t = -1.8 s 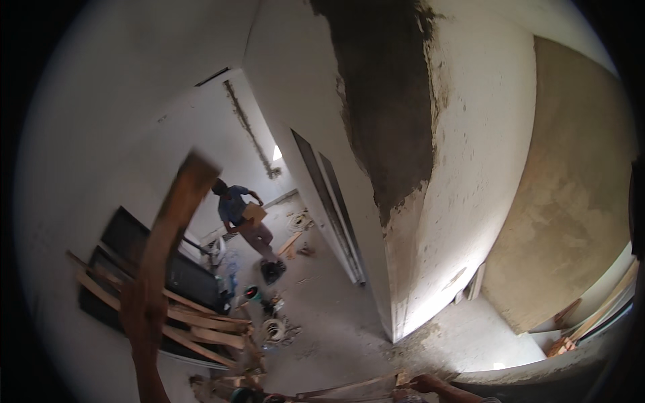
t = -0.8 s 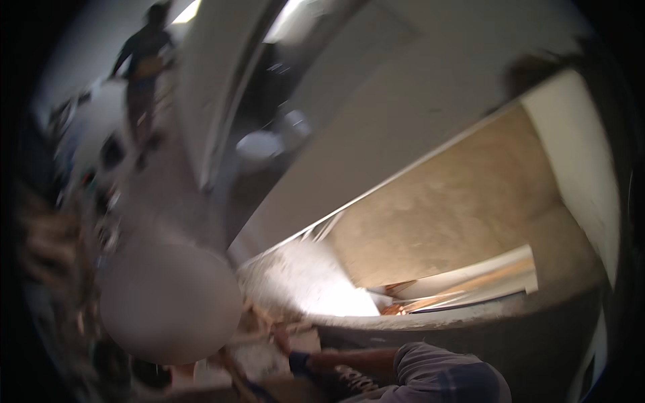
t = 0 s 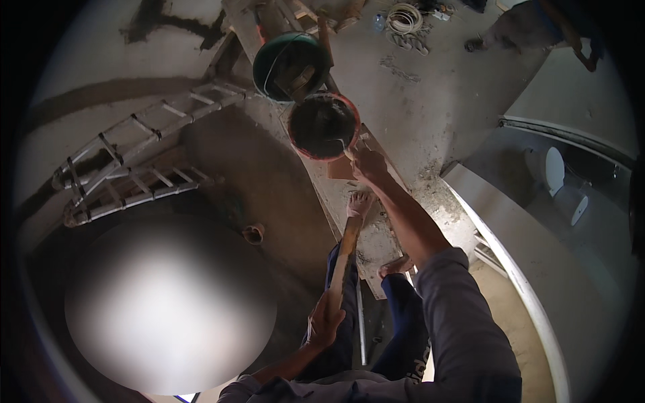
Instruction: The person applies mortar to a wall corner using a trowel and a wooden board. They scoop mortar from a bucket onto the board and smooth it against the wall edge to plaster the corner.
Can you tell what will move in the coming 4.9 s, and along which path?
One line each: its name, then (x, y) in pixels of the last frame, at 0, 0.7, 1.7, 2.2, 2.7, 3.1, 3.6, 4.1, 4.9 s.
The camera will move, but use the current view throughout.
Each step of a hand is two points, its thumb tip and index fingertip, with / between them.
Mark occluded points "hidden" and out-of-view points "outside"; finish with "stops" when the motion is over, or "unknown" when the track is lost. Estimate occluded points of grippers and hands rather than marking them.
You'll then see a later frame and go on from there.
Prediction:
wooden board: (343, 266) (339, 262) (379, 236) outside hidden hidden hidden hidden hidden
pointed trowel with wooden handle: (339, 142) (334, 80) (479, 200) (555, 371) outside hidden hidden outside hidden
left hand: (344, 314)/(327, 293) (346, 310)/(327, 291) (367, 300)/(351, 271) outside unknown
right hand: (352, 169)/(353, 154) (364, 119)/(358, 98) (492, 293)/(476, 248) (506, 402)/(527, 387) outside outside outside outside unknown

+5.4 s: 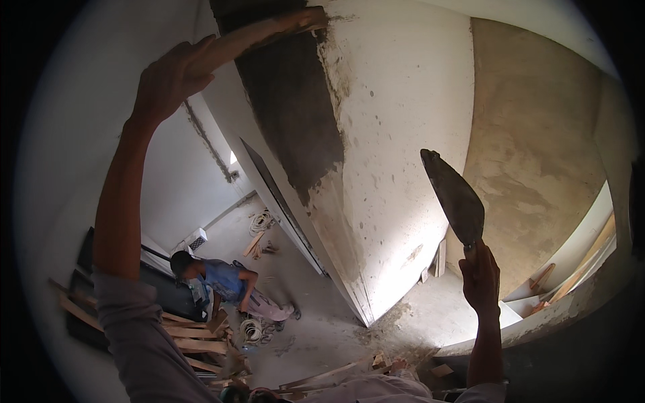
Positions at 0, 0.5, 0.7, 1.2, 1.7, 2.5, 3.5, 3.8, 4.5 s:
wooden board: (252, 36) (246, 30) (246, 27) (241, 23) stops
pointed trowel with wooden handle: (461, 212) (457, 219) (453, 218) (436, 206) (435, 183) (353, 18) outside (342, 5) (347, 9)
left hand: (205, 75)/(211, 35) (204, 70)/(208, 34) (207, 65)/(211, 28) (202, 57)/(208, 22) (196, 55)/(205, 19) (191, 60)/(200, 22) stops
right hand: (466, 262)/(475, 236) (463, 267)/(469, 242) (461, 266)/(466, 241) (445, 257)/(448, 231) (447, 233)/(451, 207) (387, 46)/(390, 42) (402, 23)/(408, 21) (373, 28)/(379, 24) (374, 32)/(378, 28)

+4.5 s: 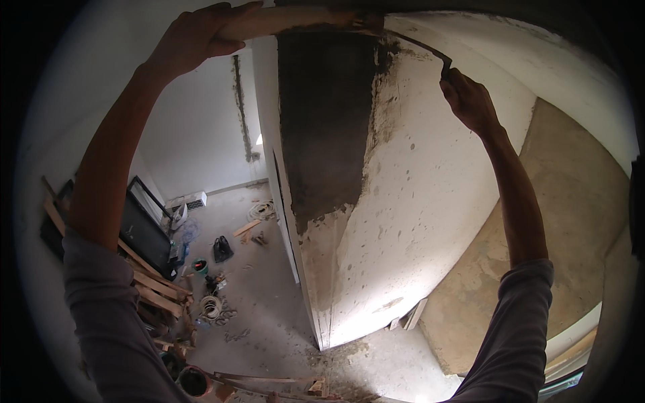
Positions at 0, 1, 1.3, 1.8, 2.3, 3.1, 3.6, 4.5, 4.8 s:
pointed trowel with wooden handle: (423, 46) (422, 31) (442, 35) (429, 26) (389, 34) (389, 35) (395, 39) (398, 318) (398, 327)
right hand: (442, 83)/(448, 80) (441, 67)/(447, 61) (454, 77)/(458, 70) (445, 65)/(451, 61) (404, 64)/(414, 59) (397, 64)/(404, 60) (405, 70)/(410, 66) (393, 346)/(392, 350) (394, 354)/(392, 360)

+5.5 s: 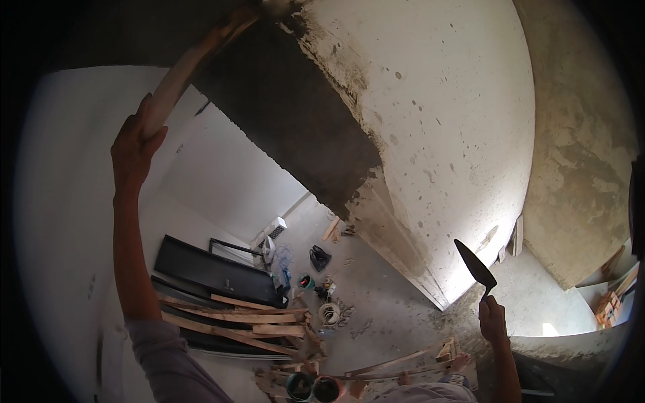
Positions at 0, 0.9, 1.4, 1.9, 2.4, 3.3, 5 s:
wooden board: (187, 64) (175, 77) (136, 170) (326, 326) (351, 342) (389, 363) hidden
pointed trowel with wooden handle: (479, 270) (476, 278) (456, 281) (381, 206) (419, 254) (404, 196) (335, 383)
left hand: (160, 127)/(149, 95) (149, 145)/(138, 112) (135, 235)/(115, 212) (326, 355)/(322, 348) (423, 362)/(424, 363) (385, 377)/(388, 377) (358, 393)/(358, 394)
right hand: (484, 303)/(485, 309) (483, 307)/(483, 314) (457, 314)/(461, 318) (385, 241)/(388, 234) (406, 304)/(417, 296) (445, 269)/(454, 246) (340, 381)/(336, 381)

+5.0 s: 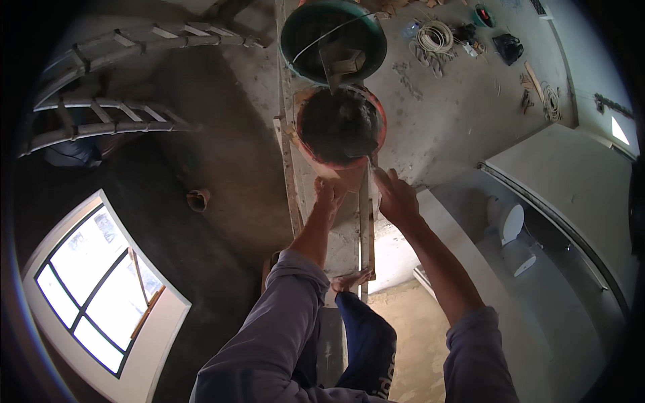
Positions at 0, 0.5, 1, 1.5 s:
pointed trowel with wooden handle: (361, 141) (373, 154) stops
left hand: (333, 176)/(330, 171) (377, 220)/(376, 210) (413, 271)/(412, 261) (411, 267)/(411, 257)
right hand: (382, 191)/(377, 171) (367, 78)/(381, 62) (361, 64)/(370, 50) (353, 68)/(363, 68)

